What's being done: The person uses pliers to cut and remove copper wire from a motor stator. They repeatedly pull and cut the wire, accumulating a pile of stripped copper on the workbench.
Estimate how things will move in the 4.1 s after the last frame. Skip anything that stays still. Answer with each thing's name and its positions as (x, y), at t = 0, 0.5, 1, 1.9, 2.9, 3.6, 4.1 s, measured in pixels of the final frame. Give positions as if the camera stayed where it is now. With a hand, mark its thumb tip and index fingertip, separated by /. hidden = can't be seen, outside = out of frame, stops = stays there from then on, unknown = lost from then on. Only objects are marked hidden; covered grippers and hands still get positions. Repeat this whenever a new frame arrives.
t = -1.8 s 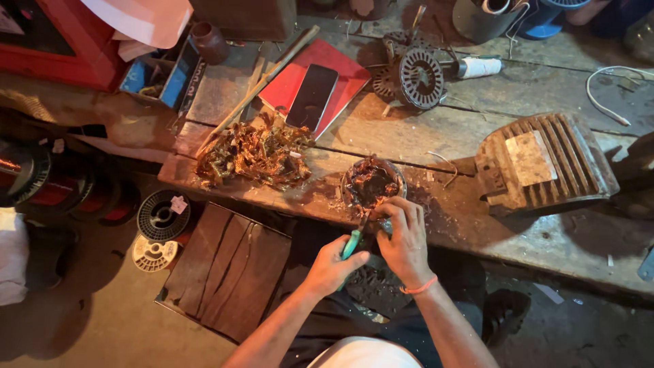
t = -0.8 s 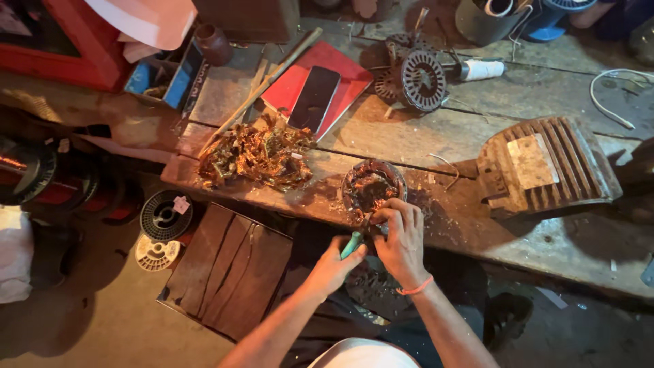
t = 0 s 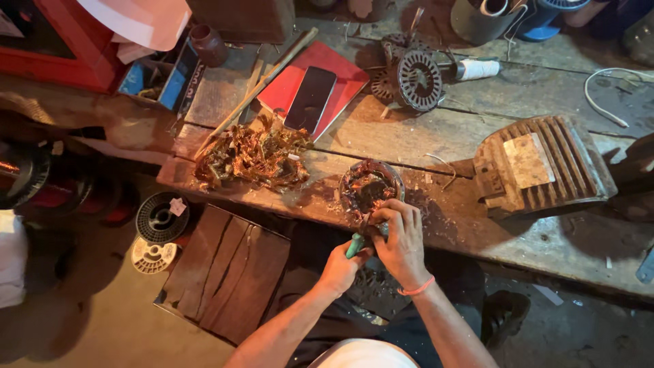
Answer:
teal-handled cutting pliers: (356, 243) (330, 247) (354, 234) (343, 206) (347, 245) (352, 239) (353, 236)
left hand: (370, 251)/(371, 252) (329, 240)/(345, 262) (357, 232)/(352, 214) (349, 206)/(337, 189) (358, 254)/(356, 260) (364, 245)/(356, 254) (363, 244)/(353, 248)
right hand: (375, 231)/(377, 215) (368, 227)/(375, 214) (378, 217)/(382, 206) (390, 224)/(373, 210) (371, 222)/(372, 210) (374, 217)/(375, 211) (377, 219)/(375, 209)

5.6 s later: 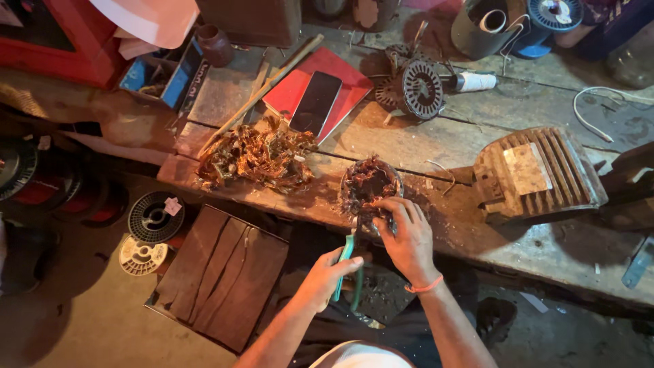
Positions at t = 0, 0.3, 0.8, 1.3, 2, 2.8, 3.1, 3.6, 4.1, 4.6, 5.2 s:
teal-handled cutting pliers: (349, 252) (350, 249) (353, 238) (309, 236) (331, 234) (325, 230) (341, 246) (360, 255) (352, 253) (347, 251) (355, 261)
left hand: (358, 260)/(363, 254) (352, 240)/(369, 250) (361, 245)/(363, 247) (314, 235)/(323, 243) (339, 238)/(344, 233) (336, 239)/(340, 233) (354, 260)/(359, 250) (370, 264)/(377, 262) (356, 254)/(366, 259) (354, 249)/(357, 257) (367, 270)/(371, 263)
right hand: (375, 220)/(380, 204) (376, 221)/(380, 204) (376, 217)/(380, 202) (378, 214)/(384, 198) (390, 212)/(386, 189) (372, 191)/(386, 196) (375, 187)/(381, 190) (391, 205)/(382, 192) (391, 212)/(385, 199) (390, 208)/(392, 205) (388, 209)/(387, 199)

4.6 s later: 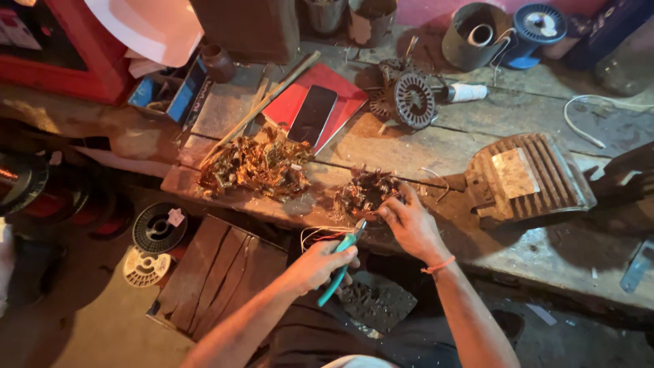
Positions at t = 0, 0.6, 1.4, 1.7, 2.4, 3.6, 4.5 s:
left hand: (349, 251)/(352, 260) (360, 270)/(365, 264) (357, 262)/(367, 264) (363, 266)/(367, 261) (358, 267)/(362, 259) (362, 265)/(355, 268) (356, 254)/(355, 265)
right hand: (382, 211)/(385, 208) (381, 212)/(380, 203) (387, 223)/(386, 202) (381, 232)/(388, 221) (374, 242)/(377, 238) (372, 228)/(372, 216) (373, 225)/(375, 212)

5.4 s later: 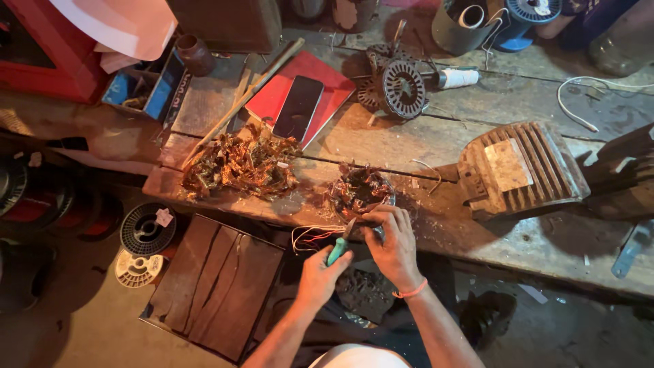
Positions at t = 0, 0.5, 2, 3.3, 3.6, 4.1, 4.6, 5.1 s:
round motor stator with copper windings: (362, 195) (364, 194) (376, 194) (359, 197) (360, 196) (362, 193) (360, 195) (361, 216)
left hand: (349, 255)/(346, 257) (353, 259)/(354, 263) (364, 253)/(361, 252) (353, 264)/(355, 264) (344, 247)/(341, 258) (344, 249)/(334, 256) (345, 262)/(338, 261) (352, 242)/(339, 227)
right hand: (365, 227)/(369, 214) (366, 225)/(368, 216) (377, 229)/(376, 217) (363, 230)/(362, 216) (363, 233)/(360, 217) (364, 227)/(363, 212) (367, 233)/(365, 217) (355, 234)/(357, 229)

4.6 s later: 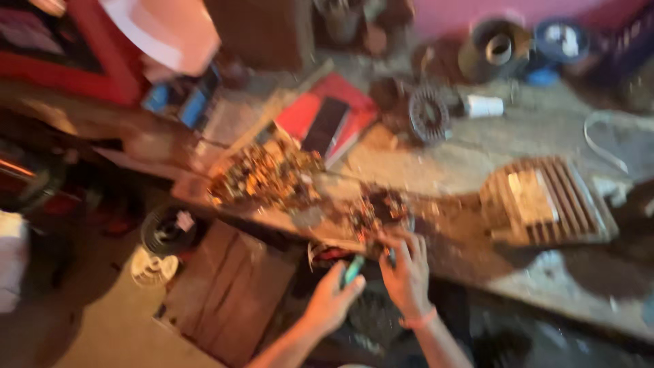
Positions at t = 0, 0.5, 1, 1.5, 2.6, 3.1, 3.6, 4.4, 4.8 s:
teal-handled cutting pliers: (353, 271) (357, 265) (360, 259) (366, 264) (348, 274) (357, 280) (353, 271) stops
round motor stator with copper windings: (381, 215) (379, 236) (385, 215) (395, 215) (385, 219) stops
left hand: (362, 280)/(355, 279) (370, 260)/(357, 245) (370, 269)/(344, 250) (375, 274)/(367, 270) (360, 279)/(360, 281) (365, 299)/(369, 290) (364, 274)/(366, 278) (366, 283)/(366, 280) (364, 279)/(360, 277)
right hand: (386, 252)/(385, 236) (372, 253)/(374, 248) (392, 249)/(391, 234) (396, 251)/(396, 237) (388, 259)/(379, 244) (384, 254)/(391, 240) (383, 257)/(385, 239) (383, 253)/(383, 237) (384, 244)/(383, 237)

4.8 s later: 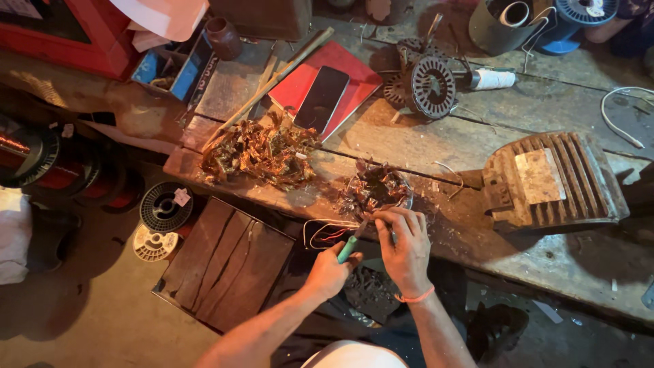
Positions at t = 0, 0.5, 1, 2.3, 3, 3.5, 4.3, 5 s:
teal-handled cutting pliers: (348, 248) (353, 250) (353, 247) (353, 238) (351, 240) (349, 243) (336, 242) (349, 196)
left hand: (359, 256)/(355, 255) (362, 260)/(354, 257) (361, 257)/(354, 252) (363, 247)/(362, 244) (363, 244)/(362, 240) (358, 249)/(353, 239) (343, 242)/(332, 228) (350, 199)/(342, 180)
right hand: (378, 221)/(378, 214) (379, 221)/(382, 212) (377, 216)/(382, 203) (377, 210)/(386, 205) (376, 210)/(386, 206) (377, 209)/(387, 204) (371, 215)/(386, 207) (384, 232)/(386, 210)

